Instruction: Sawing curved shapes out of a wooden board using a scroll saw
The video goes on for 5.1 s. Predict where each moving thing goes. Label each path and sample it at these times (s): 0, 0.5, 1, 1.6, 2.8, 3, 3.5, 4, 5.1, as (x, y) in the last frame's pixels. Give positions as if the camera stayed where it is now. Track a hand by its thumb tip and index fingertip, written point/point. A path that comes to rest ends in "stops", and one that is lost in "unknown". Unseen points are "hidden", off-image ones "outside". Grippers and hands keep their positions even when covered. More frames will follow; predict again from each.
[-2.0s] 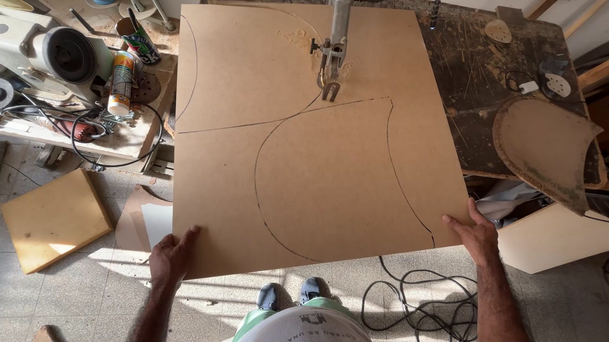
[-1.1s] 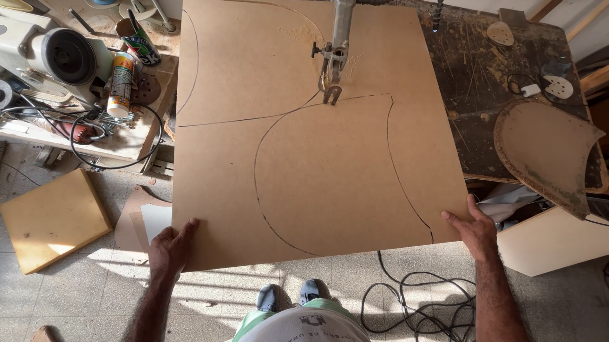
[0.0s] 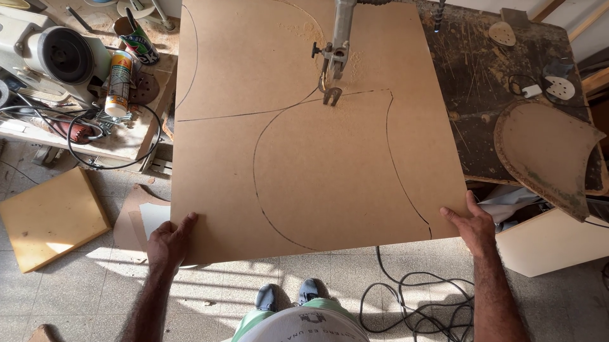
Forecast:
large MDF board with drawn curves: (307, 126) (307, 131) (308, 148) (307, 160) (306, 169) (307, 171) stops
left hand: (193, 214)/(179, 242) (191, 218)/(181, 244) (188, 240)/(178, 267) (185, 253)/(173, 281) (183, 265)/(167, 295) (188, 268)/(173, 298) (200, 278)/(188, 308) (196, 278)/(183, 308) (190, 277)/(177, 306)
right hand: (443, 209)/(471, 194) (442, 216)/(467, 202) (444, 237)/(474, 220) (445, 251)/(476, 233) (447, 263)/(476, 243) (450, 260)/(479, 240) (458, 249)/(485, 236) (457, 254)/(482, 240) (454, 262)/(483, 247)

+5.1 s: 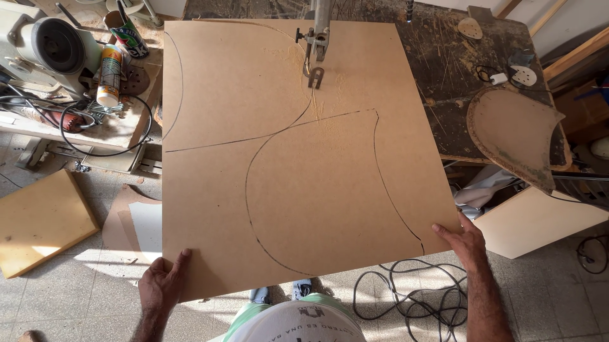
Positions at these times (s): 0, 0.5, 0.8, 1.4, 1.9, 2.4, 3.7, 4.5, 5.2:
left hand: (187, 251)/(174, 280) (180, 238)/(169, 266) (180, 235)/(168, 263) (171, 237)/(157, 266) (183, 245)/(172, 272) (207, 262)/(200, 290) (191, 255)/(182, 284) (177, 245)/(166, 273) (179, 245)/(166, 274)
right hand: (435, 226)/(461, 213) (425, 216)/(445, 215) (427, 213)/(439, 207) (423, 225)/(435, 218) (427, 216)/(455, 209) (439, 198)/(464, 193) (432, 214)/(451, 207) (427, 224)/(443, 216) (427, 224)/(449, 215)

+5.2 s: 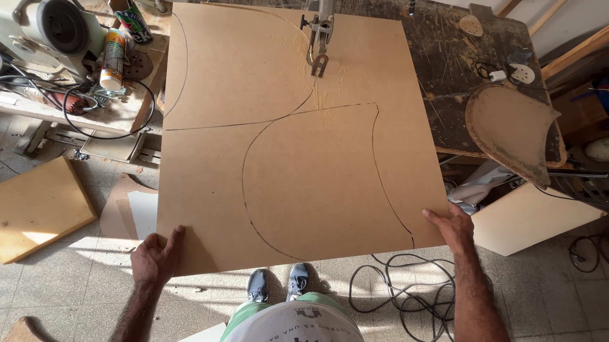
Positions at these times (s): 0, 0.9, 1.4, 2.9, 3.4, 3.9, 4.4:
large MDF board with drawn curves: (295, 134) (288, 131) (300, 139) (284, 157) (267, 153) (255, 150) (255, 152)
left hand: (180, 227)/(167, 255) (166, 217)/(151, 244) (193, 236)/(182, 263) (153, 243)/(131, 268) (93, 239)/(103, 245) (218, 250)/(224, 260) (214, 257)/(211, 259)
right hand: (425, 211)/(446, 204) (416, 221)/(431, 215) (432, 207)/(455, 197) (415, 257)/(426, 249) (390, 286)/(399, 279) (369, 295)/(373, 286) (383, 208)/(388, 212)

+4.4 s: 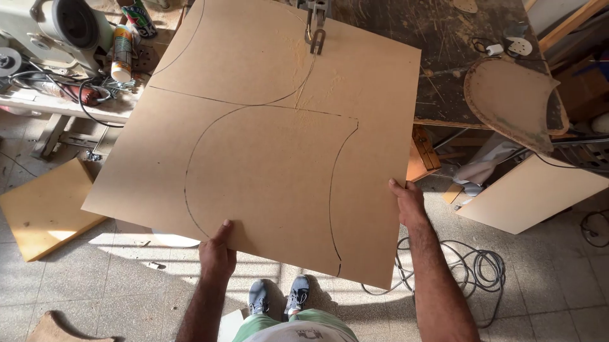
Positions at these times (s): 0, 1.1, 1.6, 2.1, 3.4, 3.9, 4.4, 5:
left hand: (228, 228)/(224, 232) (248, 247)/(248, 227) (250, 245)/(247, 226) (246, 241)/(246, 221) (216, 229)/(216, 219) (246, 246)/(245, 230) (219, 234)/(218, 216) (235, 241)/(232, 222)
right hand: (388, 177)/(393, 182) (401, 174)/(402, 178) (399, 175)/(401, 180) (399, 172)/(399, 174) (380, 187)/(382, 196) (399, 180)/(399, 186) (385, 186)/(383, 190) (394, 183)/(393, 190)

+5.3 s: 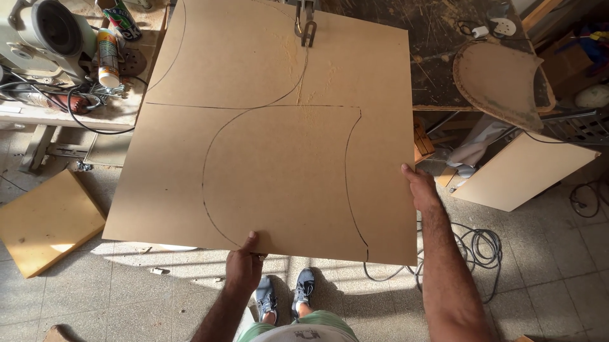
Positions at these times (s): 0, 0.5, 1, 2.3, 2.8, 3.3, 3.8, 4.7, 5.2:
large MDF board with drawn curves: (270, 126) (271, 126) (248, 118) (278, 130) (280, 130) (285, 134) (281, 139) (254, 141) (249, 139)
left hand: (259, 246)/(261, 233) (255, 232)/(264, 240) (206, 219)/(205, 220) (277, 236)/(289, 252) (287, 244)/(294, 241) (295, 245)/(306, 251) (277, 249)/(287, 259) (217, 248)/(223, 260) (209, 244)/(211, 262)
right hand: (402, 164)/(401, 170) (403, 164)/(402, 171) (374, 179)/(376, 191) (413, 158)/(413, 163) (416, 155)/(417, 166) (420, 156)/(418, 164) (417, 170)/(415, 176) (386, 210)/(390, 225) (382, 210)/(386, 226)

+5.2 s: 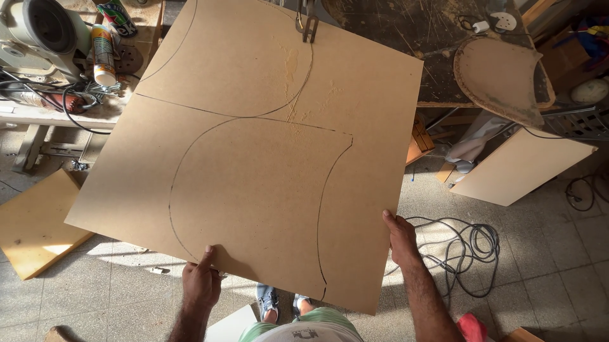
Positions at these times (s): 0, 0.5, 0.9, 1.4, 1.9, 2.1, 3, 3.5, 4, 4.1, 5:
large MDF board with drawn curves: (250, 141) (246, 138) (243, 139) (238, 140) (233, 134) (233, 136) (217, 135) (213, 124) stops
left hand: (211, 247)/(213, 265) (204, 241)/(206, 258) (221, 251)/(217, 254) (210, 249)/(206, 255) (199, 234)/(193, 261) (199, 234)/(194, 252) unknown
right hand: (384, 211)/(388, 226) (377, 211)/(373, 218) (375, 213)/(371, 222) (391, 175)/(409, 164) (388, 85)/(411, 63) (391, 84)/(414, 65) (391, 93)/(413, 77) (389, 100)/(412, 84) (387, 103)/(408, 89) stops

